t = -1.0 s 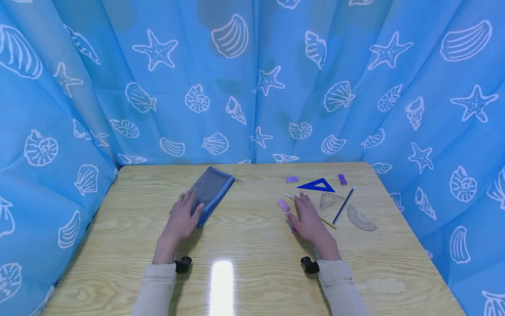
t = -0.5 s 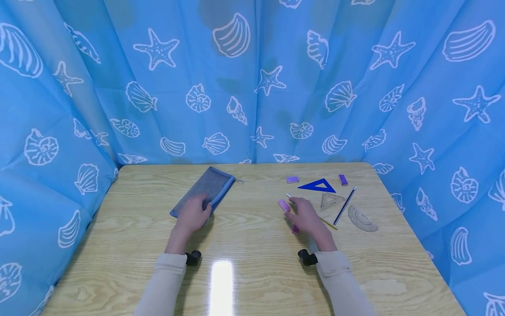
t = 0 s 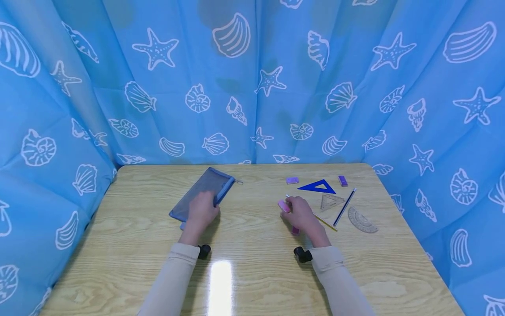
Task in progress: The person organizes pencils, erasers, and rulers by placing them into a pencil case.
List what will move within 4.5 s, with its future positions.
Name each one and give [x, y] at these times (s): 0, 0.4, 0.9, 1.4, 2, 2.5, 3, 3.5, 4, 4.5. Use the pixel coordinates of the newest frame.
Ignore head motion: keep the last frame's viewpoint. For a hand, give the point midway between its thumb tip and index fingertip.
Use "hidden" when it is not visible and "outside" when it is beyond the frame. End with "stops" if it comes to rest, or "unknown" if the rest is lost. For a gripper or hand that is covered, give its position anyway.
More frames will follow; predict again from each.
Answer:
blue-gray mesh pencil case: [204, 191] [205, 190] [211, 193] [215, 195] [219, 193] stops
light pink eraser: [283, 206] [284, 206] [283, 204] [282, 202] [279, 201] [271, 198] [261, 194] [251, 189] [243, 183] [235, 180]
left hand: [222, 203] [220, 202] [216, 192] [213, 193] [219, 194] [219, 194] [219, 191] [217, 188] stops
right hand: [286, 204] [285, 206] [287, 204] [287, 201] [284, 201] [276, 198] [265, 195] [256, 190] [248, 184] [240, 181]

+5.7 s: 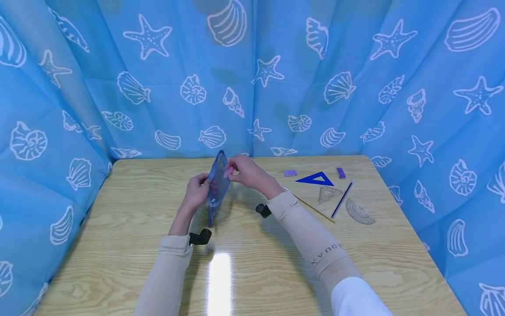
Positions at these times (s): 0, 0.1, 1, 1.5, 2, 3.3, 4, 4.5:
blue-gray mesh pencil case: [218, 185] [218, 185] [220, 185] [222, 186] [224, 188] [225, 193] stops
left hand: [217, 177] [217, 177] [218, 178] [222, 181] [224, 184] [227, 188] stops
right hand: [234, 173] [234, 173] [239, 174] [268, 186] [286, 200] [296, 209] [297, 211] [300, 212]

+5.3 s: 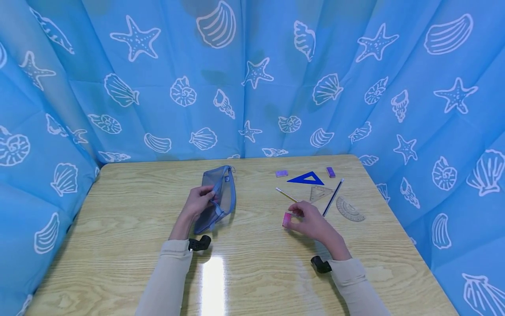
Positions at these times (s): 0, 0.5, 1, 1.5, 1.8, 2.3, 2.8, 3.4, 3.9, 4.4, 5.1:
bright pink eraser: [287, 220] [287, 219] [287, 219] [288, 216] [287, 215] [285, 214] [280, 212] [269, 204] [256, 194] [243, 185] [233, 182]
right hand: [290, 215] [288, 217] [288, 220] [288, 216] [287, 215] [285, 214] [280, 212] [270, 204] [257, 193] [245, 186] [235, 182]

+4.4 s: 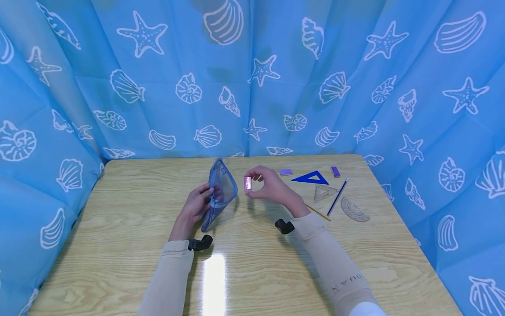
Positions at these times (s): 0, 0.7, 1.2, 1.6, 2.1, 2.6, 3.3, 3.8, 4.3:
bright pink eraser: [248, 183] [238, 180] [234, 180] [230, 179] [225, 178] [219, 188] stops
left hand: [221, 185] [219, 182] [219, 183] [218, 182] [216, 181] [215, 181] [214, 179] stops
right hand: [250, 185] [240, 180] [237, 180] [233, 179] [229, 179] [233, 176] [273, 186] [305, 192] [313, 198]

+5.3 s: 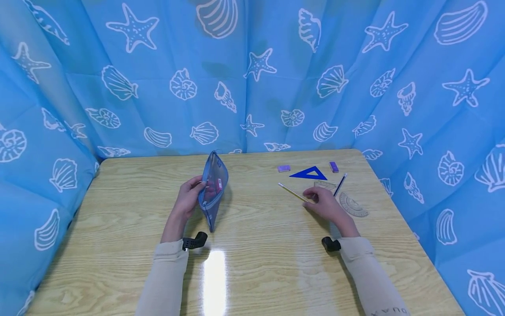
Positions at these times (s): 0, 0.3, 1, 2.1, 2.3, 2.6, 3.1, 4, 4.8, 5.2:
yellow pencil: [303, 199] [303, 199] [301, 199] [303, 195] [301, 195] [298, 197] [280, 191] [250, 161] [231, 170] [227, 174]
right hand: [306, 197] [303, 197] [301, 197] [303, 193] [303, 192] [298, 192] [282, 182] [255, 154] [236, 164] [232, 168]

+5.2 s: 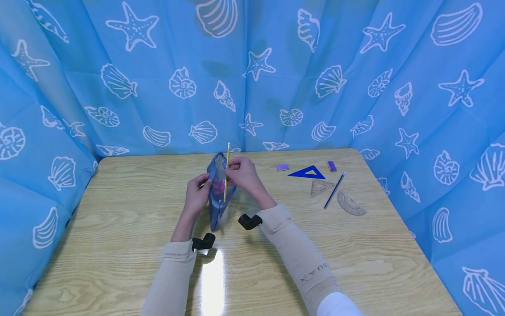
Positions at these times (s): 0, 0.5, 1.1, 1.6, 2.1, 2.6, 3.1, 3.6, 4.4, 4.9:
yellow pencil: [226, 173] [224, 176] [224, 178] [222, 181] [215, 187] hidden hidden hidden hidden hidden
right hand: [231, 167] [229, 172] [232, 176] [230, 177] [246, 166] [287, 172] [302, 175] [301, 175] [292, 166] [288, 165]

